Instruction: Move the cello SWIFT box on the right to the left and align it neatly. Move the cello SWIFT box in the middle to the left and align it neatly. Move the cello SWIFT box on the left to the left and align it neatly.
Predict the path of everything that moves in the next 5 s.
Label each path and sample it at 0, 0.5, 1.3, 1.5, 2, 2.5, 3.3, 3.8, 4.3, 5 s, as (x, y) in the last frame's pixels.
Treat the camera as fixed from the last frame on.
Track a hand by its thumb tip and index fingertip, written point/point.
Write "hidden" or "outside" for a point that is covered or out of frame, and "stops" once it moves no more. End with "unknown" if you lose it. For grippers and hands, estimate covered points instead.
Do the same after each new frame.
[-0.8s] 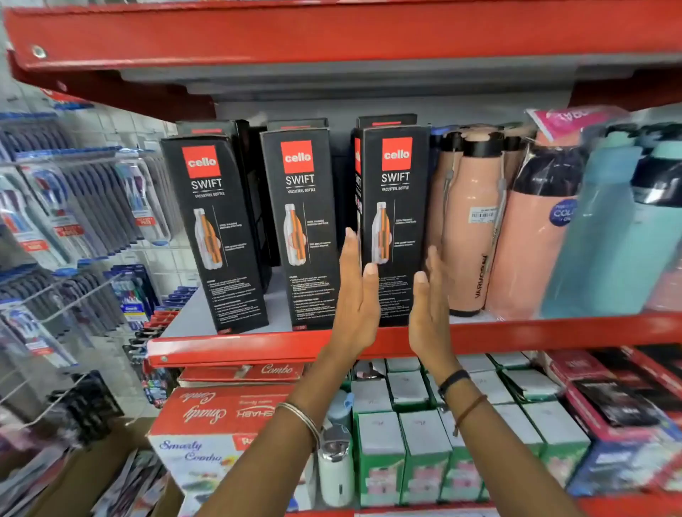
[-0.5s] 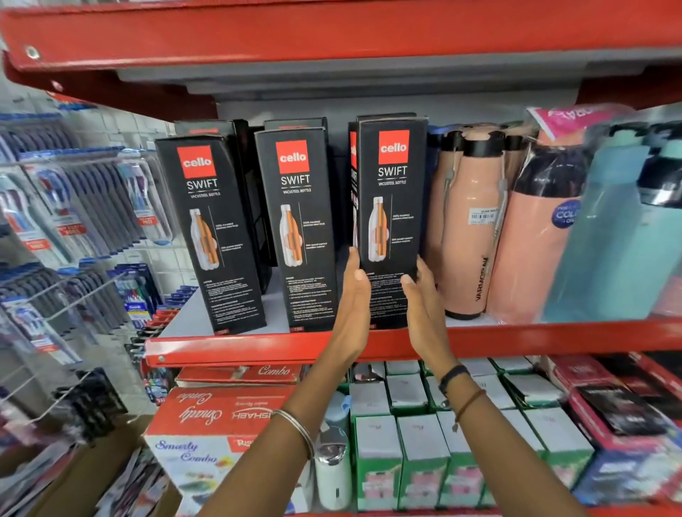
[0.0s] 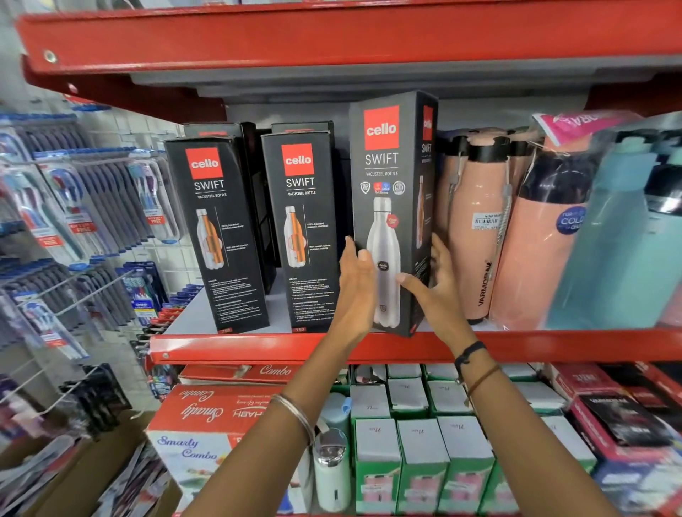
black cello SWIFT bottle box: (392, 215) (393, 229) stops
black cello SWIFT bottle box: (305, 231) (305, 231) (305, 231) (300, 225) (295, 207) (297, 229) stops
black cello SWIFT bottle box: (220, 235) (220, 235) (220, 235) (220, 235) (220, 235) (220, 235) (220, 235) (203, 221) (202, 223) (195, 234)
left hand: (373, 246)/(350, 234) (370, 260)/(359, 246) (273, 274)/(273, 257) (251, 267)/(279, 249) (222, 254)/(254, 236) (241, 259)/(270, 247) (159, 275)/(174, 248) (128, 273)/(185, 249) (129, 258)/(175, 237) (134, 276)/(170, 255)
right hand: (394, 276)/(427, 236) (403, 283)/(417, 251) (314, 294)/(345, 264) (309, 288)/(339, 258) (286, 288)/(338, 236) (318, 286)/(333, 252) (232, 295)/(254, 258) (195, 271)/(252, 243) (220, 267)/(244, 238) (233, 282)/(229, 270)

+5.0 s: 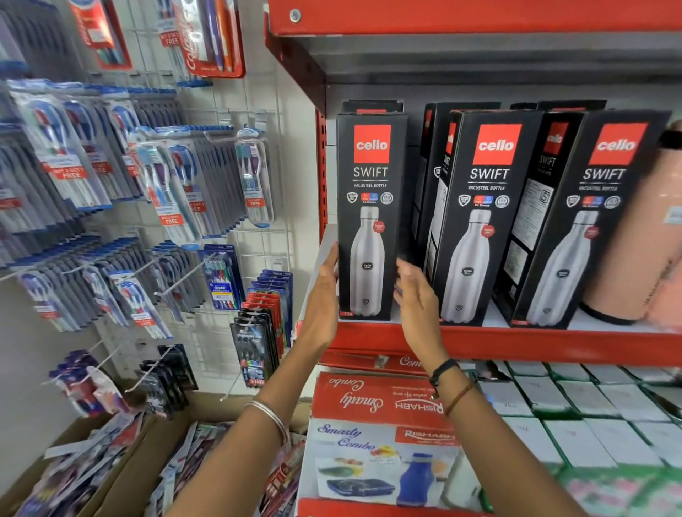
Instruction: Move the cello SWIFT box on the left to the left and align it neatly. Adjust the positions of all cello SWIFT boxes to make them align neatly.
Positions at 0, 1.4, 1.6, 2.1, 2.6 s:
left hand: (327, 258)/(337, 238) (440, 270)/(441, 252) (438, 274)/(438, 253) (507, 301)/(469, 255) (579, 267)/(524, 245)
right hand: (403, 269)/(391, 257) (530, 276)/(495, 262) (539, 279)/(497, 265) (576, 289)/(532, 265) (665, 269)/(602, 258)

